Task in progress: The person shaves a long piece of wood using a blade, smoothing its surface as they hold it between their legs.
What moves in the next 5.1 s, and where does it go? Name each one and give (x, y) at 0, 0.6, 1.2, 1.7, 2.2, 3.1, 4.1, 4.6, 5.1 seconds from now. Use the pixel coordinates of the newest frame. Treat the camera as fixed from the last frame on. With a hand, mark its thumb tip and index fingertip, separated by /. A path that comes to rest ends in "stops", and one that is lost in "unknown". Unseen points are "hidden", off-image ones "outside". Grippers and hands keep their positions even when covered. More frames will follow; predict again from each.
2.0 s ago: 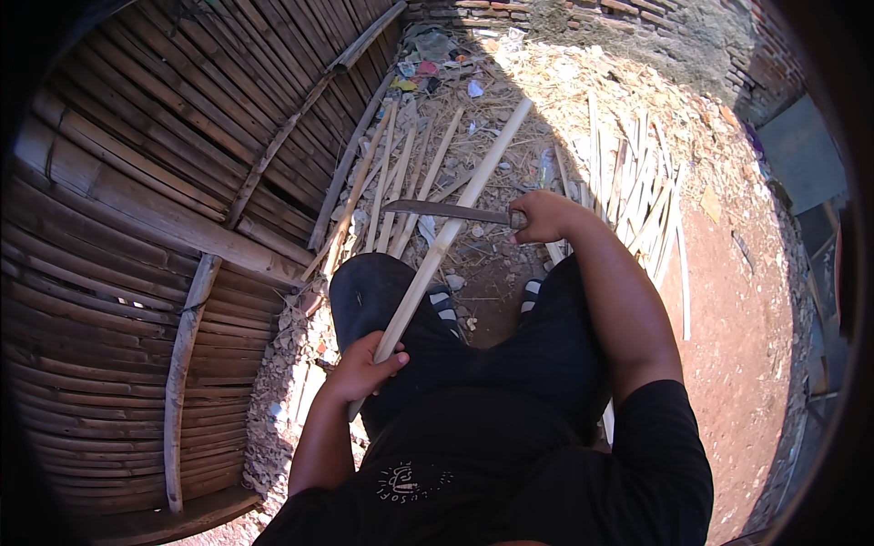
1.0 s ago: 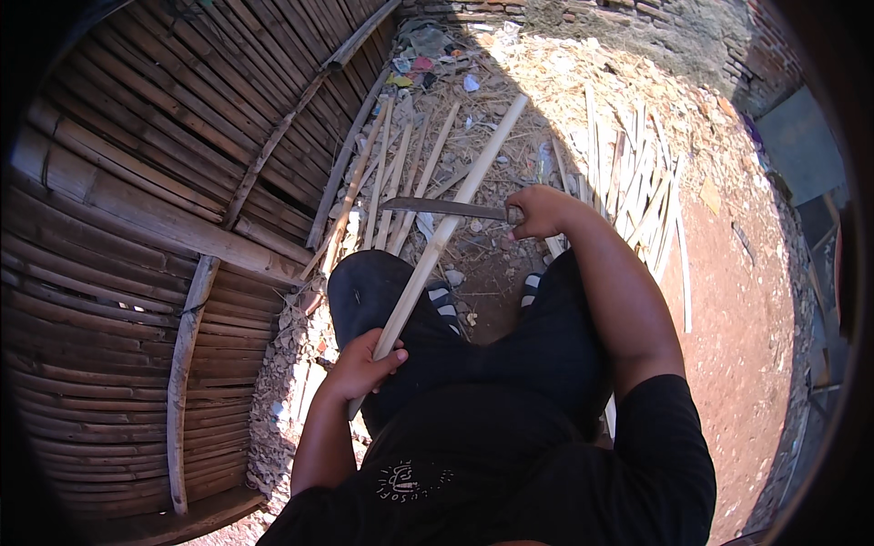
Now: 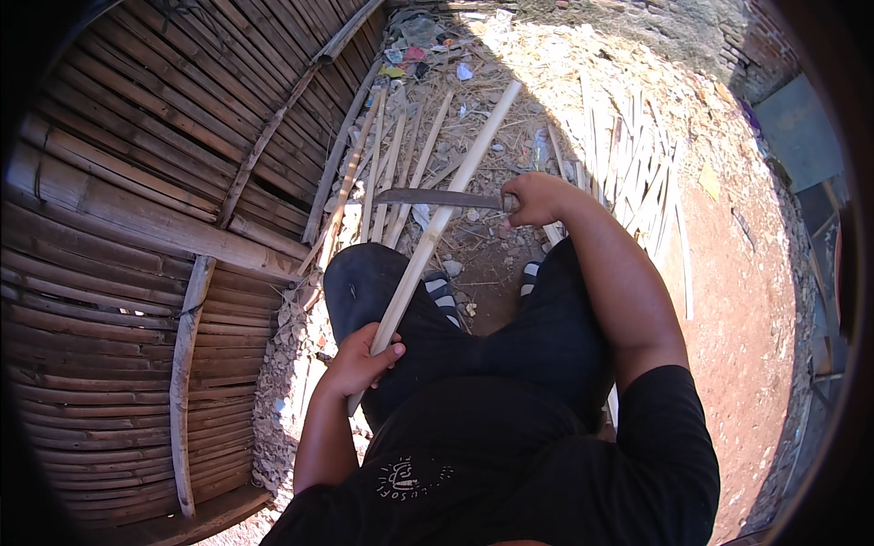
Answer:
steel machete: (451, 198) (468, 170) (458, 185) stops
right hand: (512, 226)/(509, 196) (523, 207)/(521, 179) (518, 219)/(514, 191) (520, 215)/(516, 185) stops

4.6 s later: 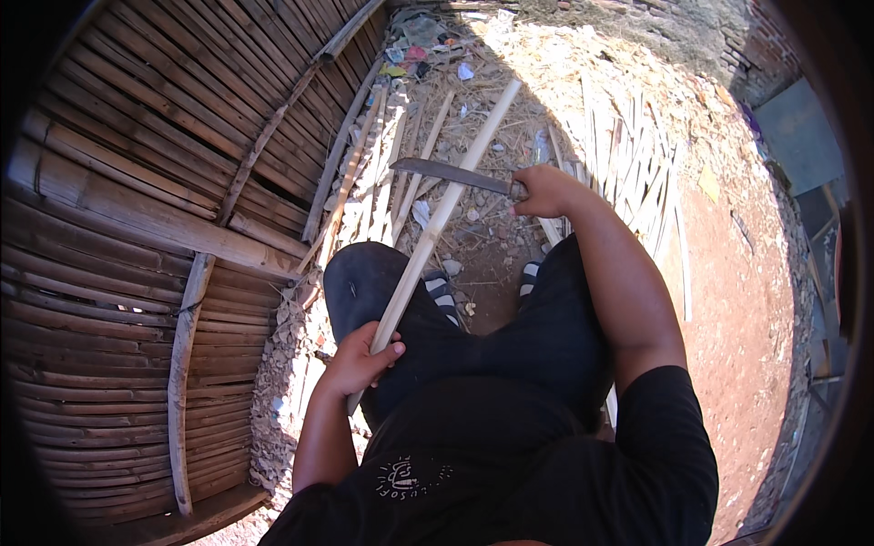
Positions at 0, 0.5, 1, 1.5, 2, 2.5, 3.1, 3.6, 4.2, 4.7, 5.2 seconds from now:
steel machete: (462, 176) (462, 179) (462, 182) (450, 196) (461, 178) (461, 180) (459, 181) (465, 176) (459, 182) (444, 204) (448, 200)

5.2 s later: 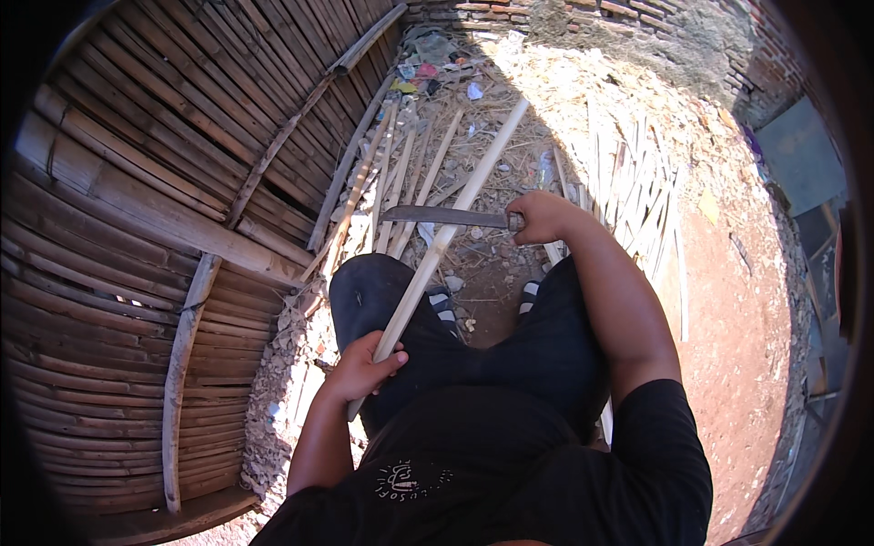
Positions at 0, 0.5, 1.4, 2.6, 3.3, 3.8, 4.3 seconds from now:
steel machete: (455, 217) (474, 192) (458, 213) stops
right hand: (516, 245)/(513, 218) (527, 231)/(525, 203) (516, 246)/(513, 217) stops

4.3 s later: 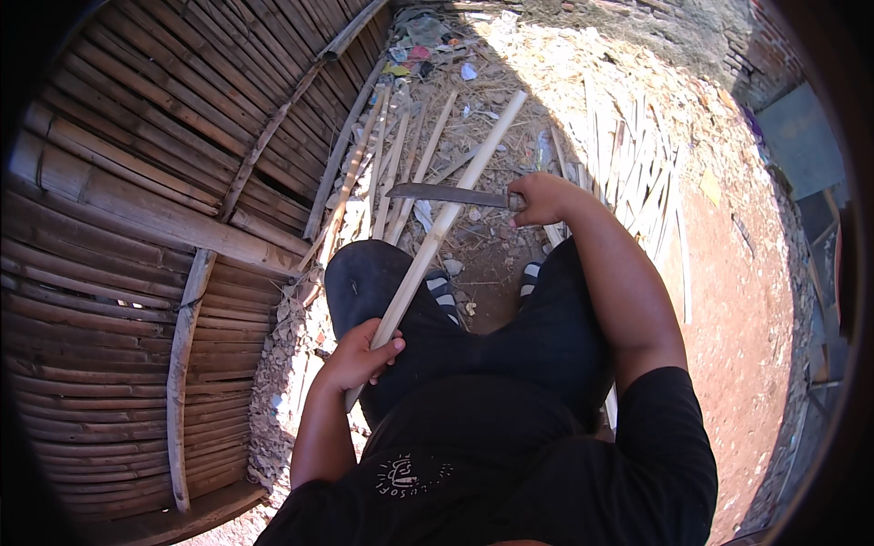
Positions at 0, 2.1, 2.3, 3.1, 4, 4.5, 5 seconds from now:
steel machete: (459, 195) (465, 180) (473, 168) (461, 186) stops
right hand: (516, 226)/(515, 198) (527, 212)/(523, 184) (531, 205)/(529, 175) (520, 219)/(525, 194) unknown

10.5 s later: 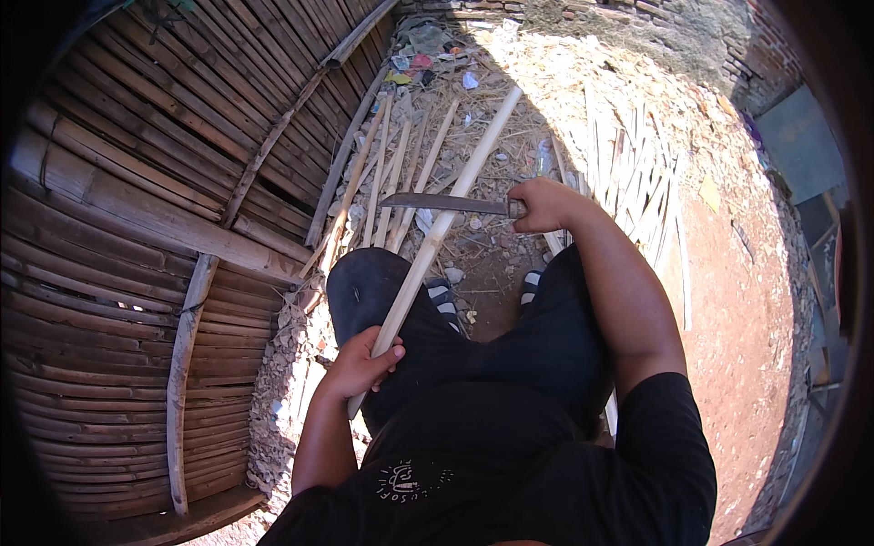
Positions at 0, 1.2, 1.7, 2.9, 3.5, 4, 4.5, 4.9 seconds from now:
steel machete: (456, 203) (458, 205) (457, 205) (456, 205) (463, 181) (467, 177) (460, 189) (446, 211)
right hand: (518, 232)/(517, 206) (518, 234)/(516, 207) (517, 233)/(519, 208) (515, 232)/(514, 208) (526, 210)/(521, 187) (529, 208)/(528, 186) (526, 216)/(520, 191) (515, 230)/(512, 206)

